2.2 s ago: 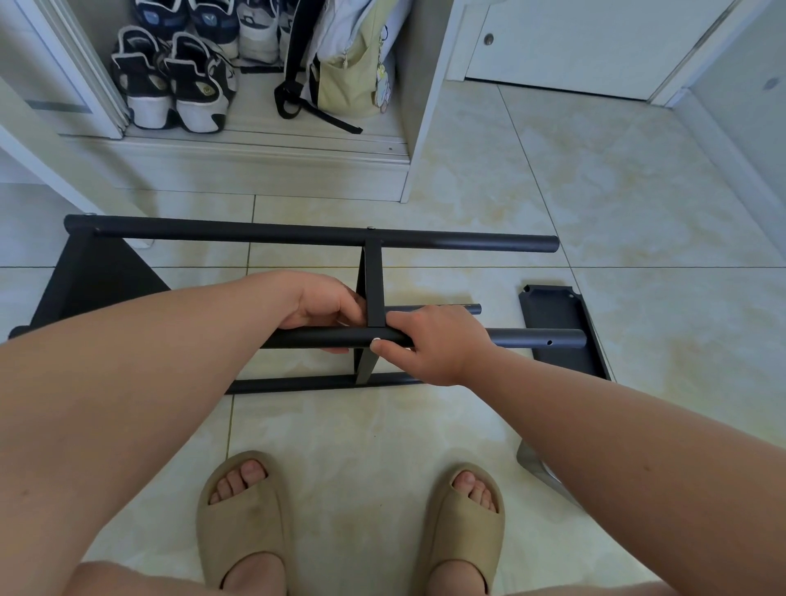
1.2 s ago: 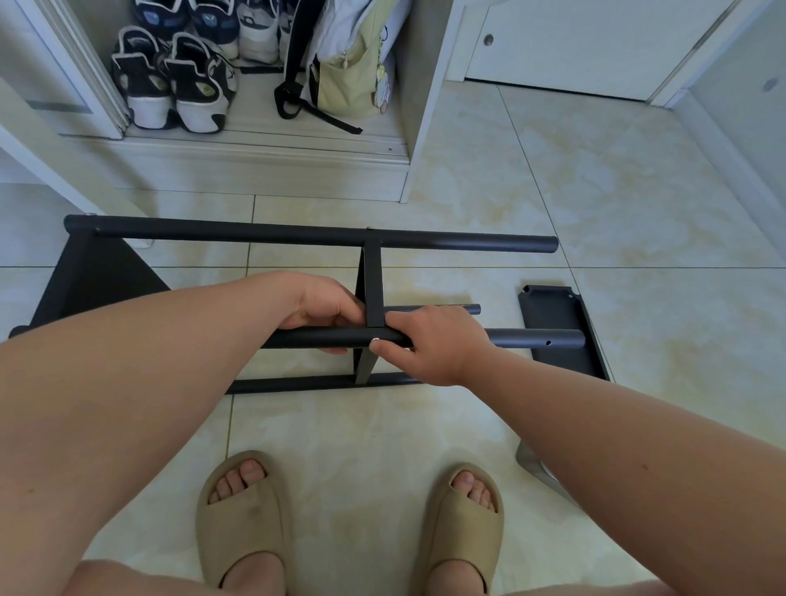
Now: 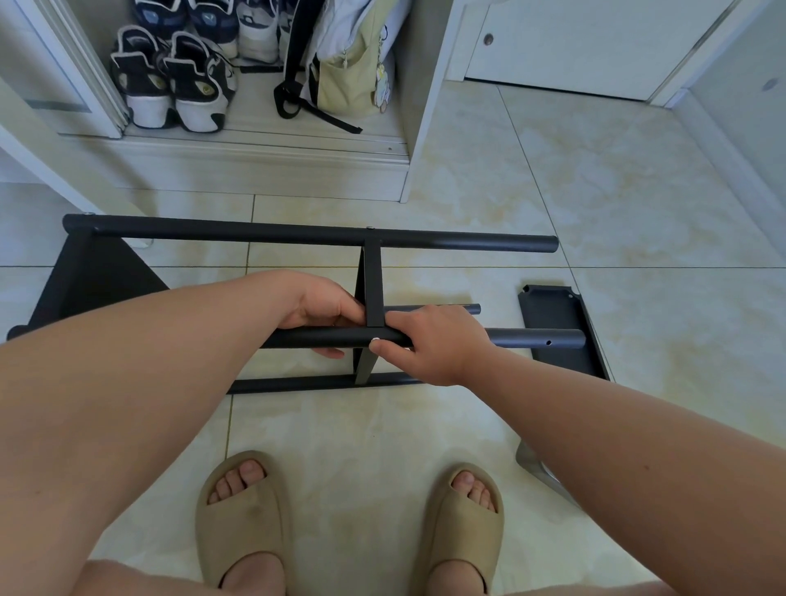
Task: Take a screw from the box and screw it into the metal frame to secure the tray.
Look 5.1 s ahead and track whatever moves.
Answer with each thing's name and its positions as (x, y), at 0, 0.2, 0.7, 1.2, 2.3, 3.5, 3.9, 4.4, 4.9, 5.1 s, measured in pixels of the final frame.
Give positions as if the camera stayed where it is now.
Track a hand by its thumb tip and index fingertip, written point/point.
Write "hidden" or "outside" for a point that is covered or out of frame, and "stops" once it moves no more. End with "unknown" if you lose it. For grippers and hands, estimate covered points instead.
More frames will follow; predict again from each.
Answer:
left hand: (370, 329)/(378, 335) (361, 331)/(375, 333) (372, 329)/(377, 336) (361, 330)/(375, 332) (371, 329)/(378, 337) (362, 328)/(375, 333) (366, 330)/(376, 336) (371, 330)/(377, 339) (359, 333)/(376, 331) (356, 310)/(361, 317)

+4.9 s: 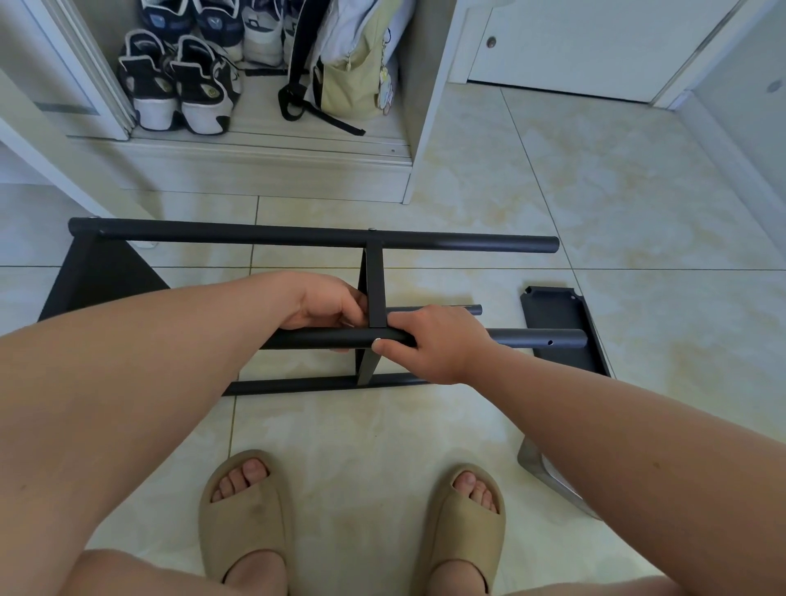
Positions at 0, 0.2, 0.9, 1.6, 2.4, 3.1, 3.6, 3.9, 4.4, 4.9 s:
black metal rack frame: (372, 301) (372, 302) (367, 327) (363, 314) (357, 316) (357, 315) stops
left hand: (362, 332)/(378, 331) (359, 310)/(363, 317) (325, 292)/(324, 280) (320, 222)/(327, 216) (353, 314)/(344, 319) (369, 348)/(357, 364) (370, 345)/(346, 365) (360, 320)/(340, 322) (529, 409)/(526, 394) (551, 465)/(547, 458)
right hand: (377, 338)/(412, 346) (375, 341)/(410, 350) (431, 298)/(429, 282) (406, 230)/(401, 214) (379, 334)/(380, 313) (373, 391)/(379, 387) (376, 377)/(379, 374) (406, 382)/(407, 344) (583, 462)/(583, 432) (582, 458)/(574, 433)

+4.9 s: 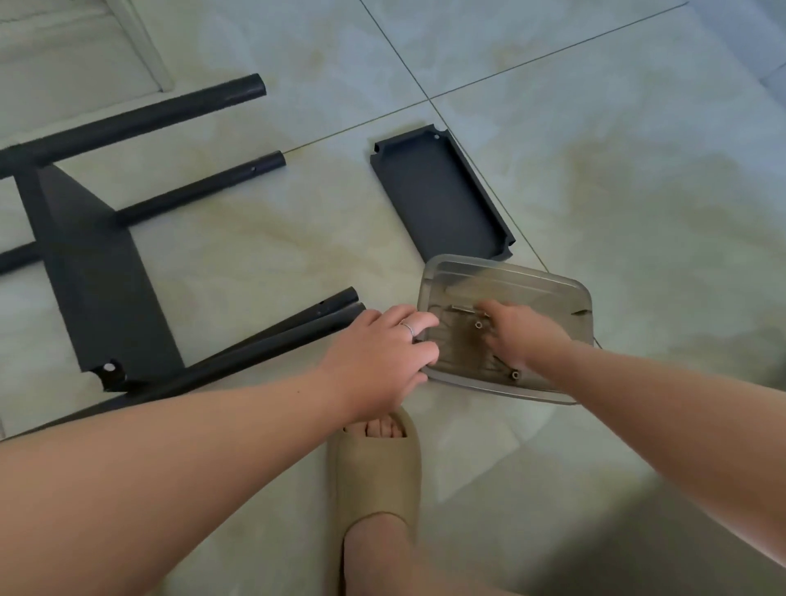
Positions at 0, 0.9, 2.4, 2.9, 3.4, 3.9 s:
black metal rack frame: (98, 276) (98, 276) (112, 278) (101, 286) (86, 289) (80, 289)
silver screw: hidden hidden (124, 425) (111, 418) (108, 430) (94, 427)
left hand: (428, 367)/(426, 359) (418, 359)/(423, 357) (116, 414)/(123, 389) (102, 414)/(107, 398) (83, 421)/(103, 408) (79, 422)/(103, 403)
right hand: (485, 329)/(474, 303) (466, 339)/(469, 336) (149, 427)/(127, 426) (137, 432)/(119, 426) (119, 431)/(109, 431) (116, 435)/(96, 440)

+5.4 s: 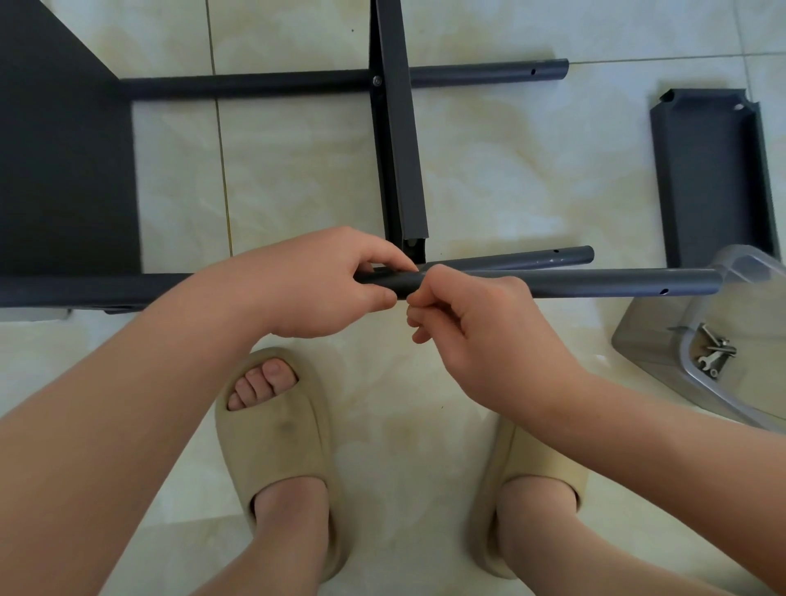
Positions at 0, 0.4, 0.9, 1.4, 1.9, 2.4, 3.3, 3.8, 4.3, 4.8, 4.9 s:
black metal rack frame: (397, 145) (397, 147) (397, 145) (396, 138) (395, 134) (394, 127) (389, 116) stops
silver screw: hidden (414, 295) (412, 284) (414, 277) (416, 270) (418, 263) stops
small silver nut: hidden hidden hidden hidden hidden hidden outside outside outside (756, 135) hidden
left hand: (401, 292)/(431, 283) (400, 292)/(400, 297) (413, 187)/(405, 231) (421, 200)/(398, 244) (418, 196)/(387, 234) (418, 183)/(385, 227) (754, 373)/(759, 336) (693, 387)/(680, 369) outside/(756, 312) (650, 116)/(683, 183) (539, 151)/(568, 178)
right hand: (424, 308)/(420, 316) (416, 297)/(437, 279) (413, 274)/(430, 260) (417, 255)/(430, 240) (415, 245)/(428, 231) (405, 277)/(429, 241) (780, 380)/outside (682, 367)/(677, 346) outside (686, 168)/(689, 149) (606, 153)/(603, 145)

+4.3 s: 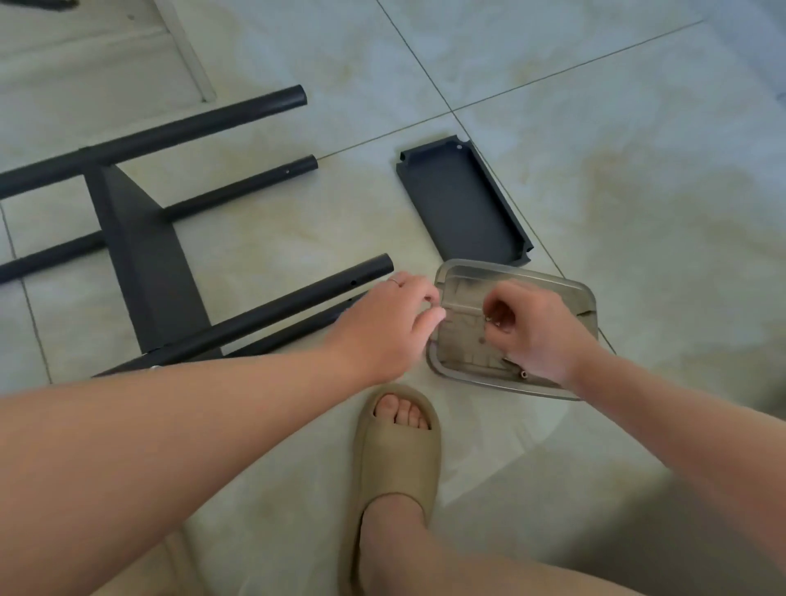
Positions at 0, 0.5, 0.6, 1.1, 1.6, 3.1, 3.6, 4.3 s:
black metal rack frame: (150, 264) (150, 264) (150, 264) (161, 264) (165, 259) (170, 251) stops
small silver nut: (488, 320) (141, 266) hidden hidden hidden hidden hidden hidden
left hand: (440, 308)/(436, 309) (221, 230)/(249, 267) (173, 270)/(193, 284) (63, 311)/(91, 300) (145, 349)/(175, 339) (161, 347)/(171, 339) (163, 347)/(172, 344) (165, 343)/(182, 349)
right hand: (496, 327)/(493, 321) (189, 274)/(198, 259) (146, 279)/(157, 270) (146, 372)/(188, 357) (128, 372)/(201, 342) (150, 365)/(128, 284) stops

